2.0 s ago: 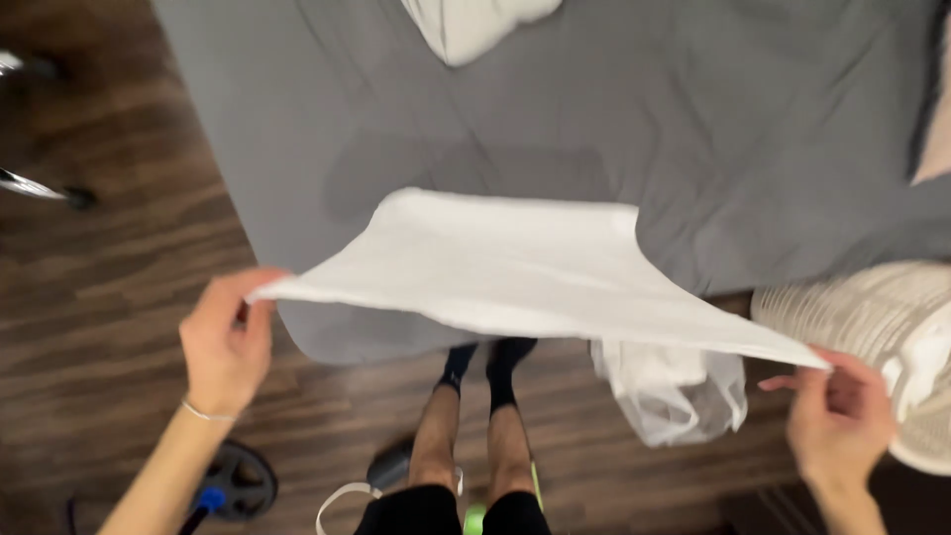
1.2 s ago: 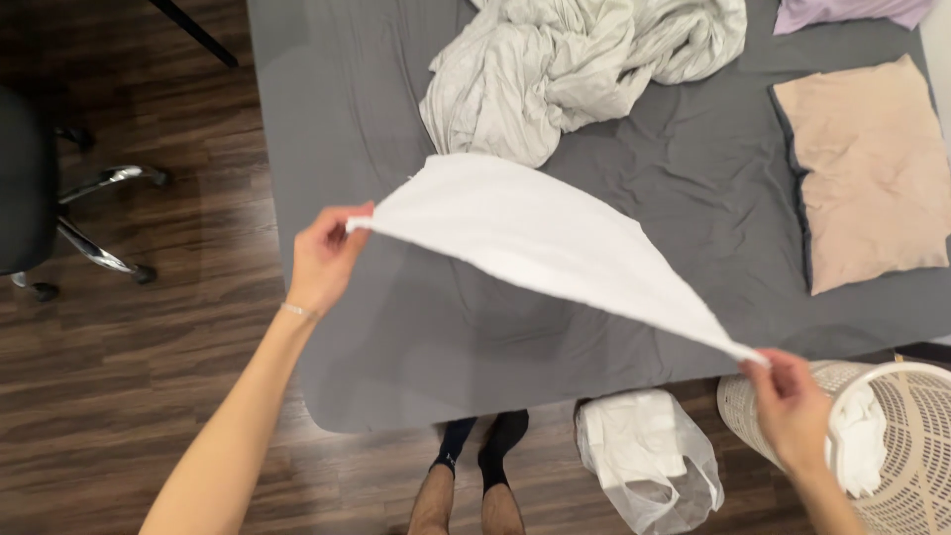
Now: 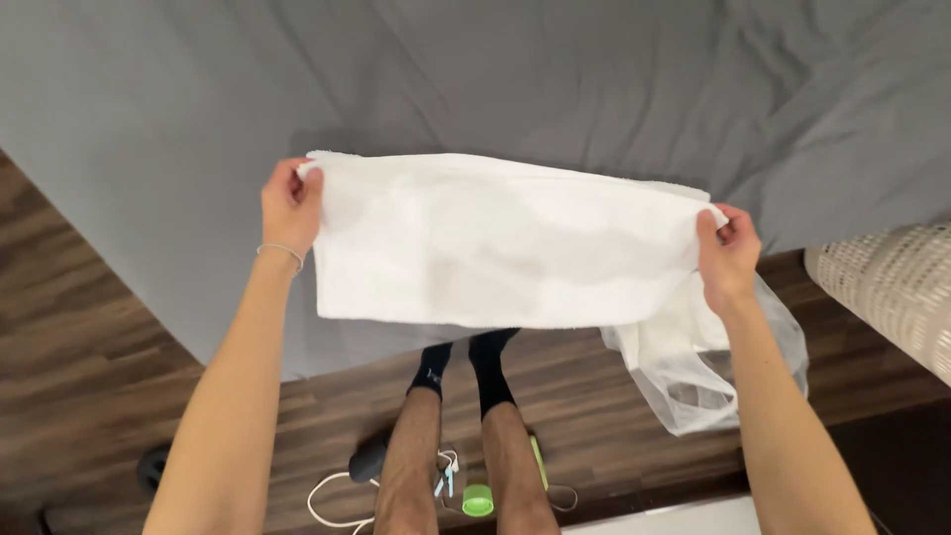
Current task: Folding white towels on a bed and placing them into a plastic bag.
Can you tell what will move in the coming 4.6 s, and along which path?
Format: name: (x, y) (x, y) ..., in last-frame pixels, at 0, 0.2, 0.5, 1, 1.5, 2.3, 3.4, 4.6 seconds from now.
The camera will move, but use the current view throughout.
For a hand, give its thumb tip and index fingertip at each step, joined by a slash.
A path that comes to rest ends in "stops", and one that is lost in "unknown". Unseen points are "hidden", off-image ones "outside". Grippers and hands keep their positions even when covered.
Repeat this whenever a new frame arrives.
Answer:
white towel: (505, 242) (505, 248) (504, 243) (500, 232) (521, 243) (555, 270) (526, 439) (569, 208)
left hand: (316, 183)/(316, 175) (317, 173)/(315, 165) (315, 167)/(312, 160) (415, 281)/(394, 250) (466, 364)/(469, 340) (623, 371)/(637, 351) outside (386, 404)/(398, 380)
right hand: (707, 221)/(715, 215) (703, 214)/(708, 214) (705, 207)/(714, 206) (683, 204)/(723, 189) (710, 223)/(734, 223) (765, 257)/(776, 261) outside (600, 459)/(614, 448)

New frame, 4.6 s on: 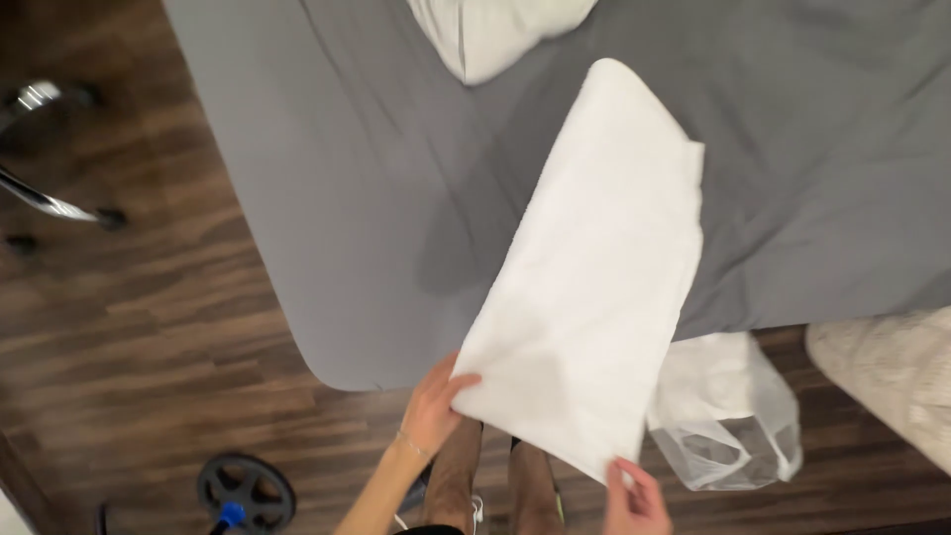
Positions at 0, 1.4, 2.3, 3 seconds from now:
white towel: (594, 282) outside hidden hidden
left hand: (462, 399)/(477, 378) outside unknown

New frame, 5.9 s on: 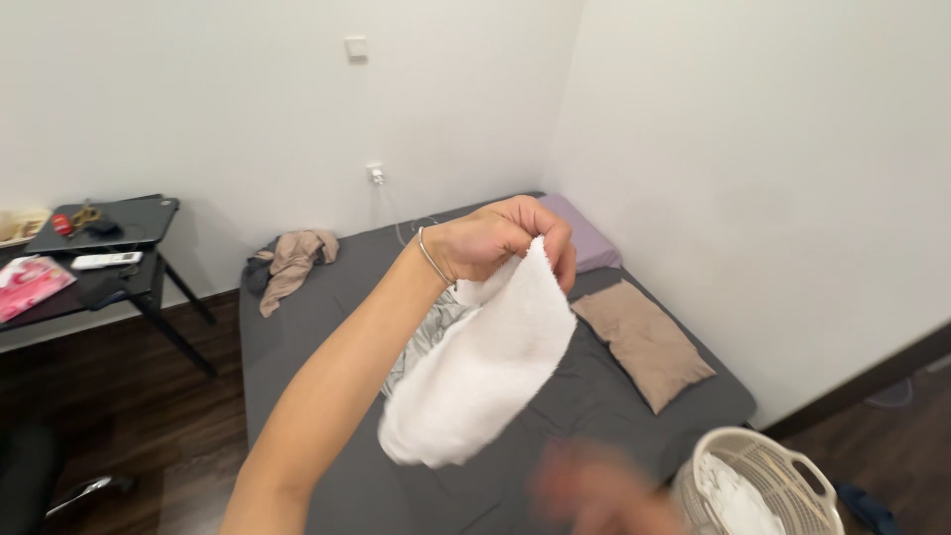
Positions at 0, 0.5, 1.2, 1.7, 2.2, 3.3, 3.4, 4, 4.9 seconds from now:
white towel: (483, 364) (545, 411) (577, 460) (588, 469) outside outside outside outside outside
left hand: (529, 268)/(541, 268) (570, 266)/(607, 292) (546, 344)/(581, 358) (532, 389)/(523, 410) (545, 457)/(574, 458) (871, 419)/(869, 407) outside outside outside
right hand: (594, 470)/(594, 412) (582, 388)/(579, 367) (651, 473)/(621, 434) (678, 474)/(641, 436) outside outside outside outside outside

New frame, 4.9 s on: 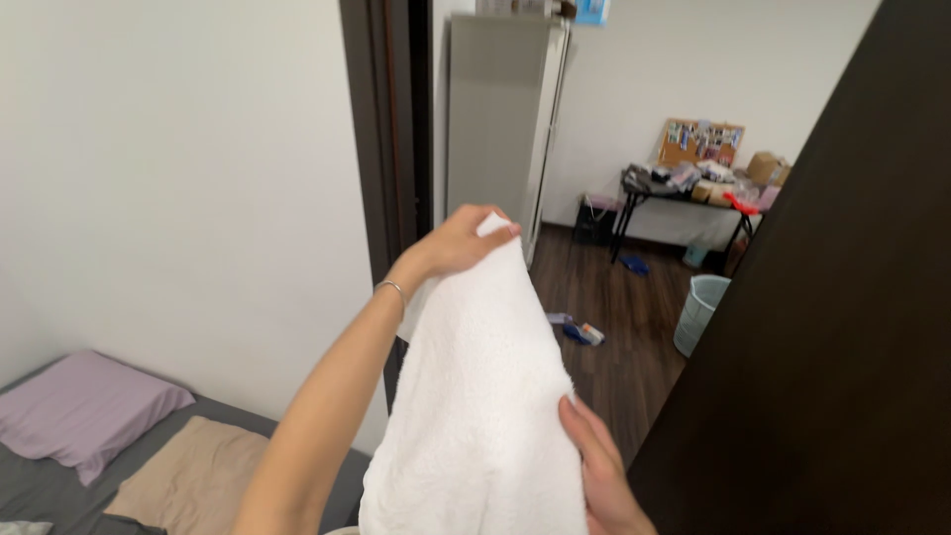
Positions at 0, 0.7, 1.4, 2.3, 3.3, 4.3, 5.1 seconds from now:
white towel: (478, 394) (534, 378) (525, 314) (497, 292) (582, 250) (594, 283) (558, 227)
left hand: (513, 226)/(510, 232) (576, 308)/(571, 322) (517, 296)/(514, 290) (483, 270)/(492, 271) (574, 243)/(571, 241) (566, 265)/(558, 287) (527, 205)/(526, 220)
right hand: (566, 407)/(561, 406) (569, 396)/(545, 393) (548, 335)/(531, 341) (512, 304)/(504, 302) (597, 258)/(581, 263) (604, 269)/(596, 277) (592, 220)/(578, 225)

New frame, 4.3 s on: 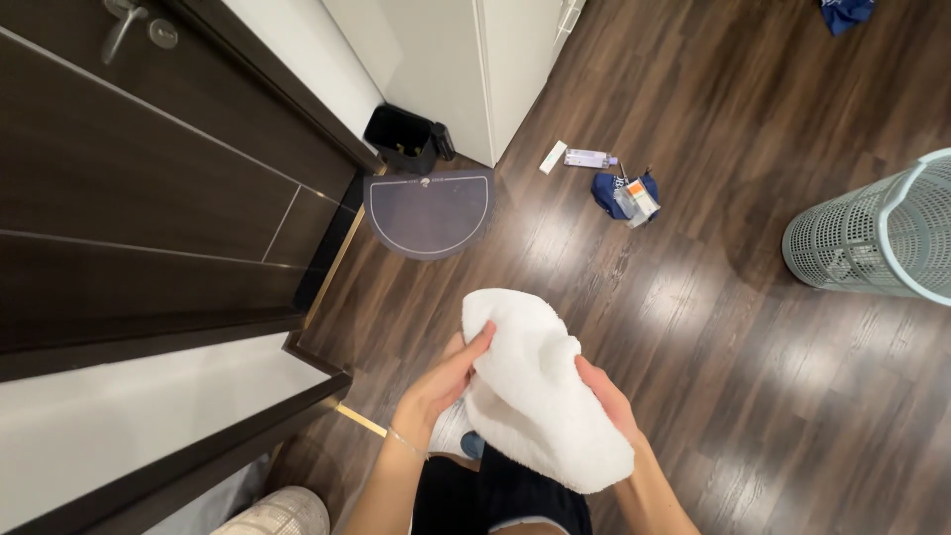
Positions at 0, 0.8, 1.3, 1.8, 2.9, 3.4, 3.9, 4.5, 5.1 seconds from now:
white towel: (538, 389) (416, 342) (272, 246) (277, 224) (860, 408) outside outside outside (782, 514)
left hand: (488, 324)/(480, 328) (335, 228)/(371, 223) (184, 194)/(242, 178) (224, 144)/(283, 137) (925, 227)/(930, 231) outside outside outside outside/(522, 478)
right hand: (585, 349)/(558, 359) (501, 412)/(484, 347) (337, 270)/(360, 220) (318, 248)/(357, 208) outside/(925, 510) outside outside outside outside/(887, 391)

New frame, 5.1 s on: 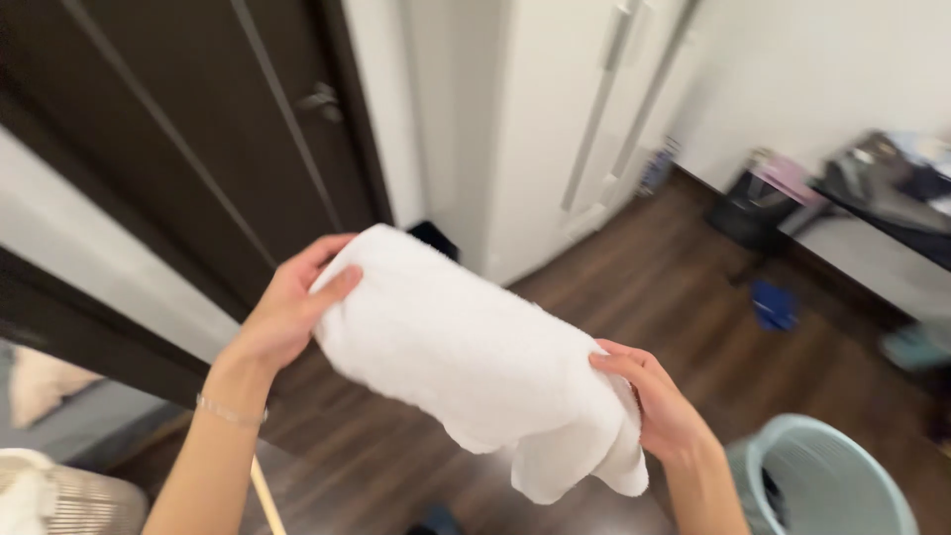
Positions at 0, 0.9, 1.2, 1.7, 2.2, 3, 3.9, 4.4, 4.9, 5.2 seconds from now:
white towel: (483, 364) outside outside outside outside outside outside outside outside outside
left hand: (356, 276)/(366, 247) outside outside outside outside outside outside outside outside outside
right hand: (602, 362)/(580, 357) (121, 216)/(115, 224) (23, 225)/(21, 234) outside outside outside outside outside outside outside

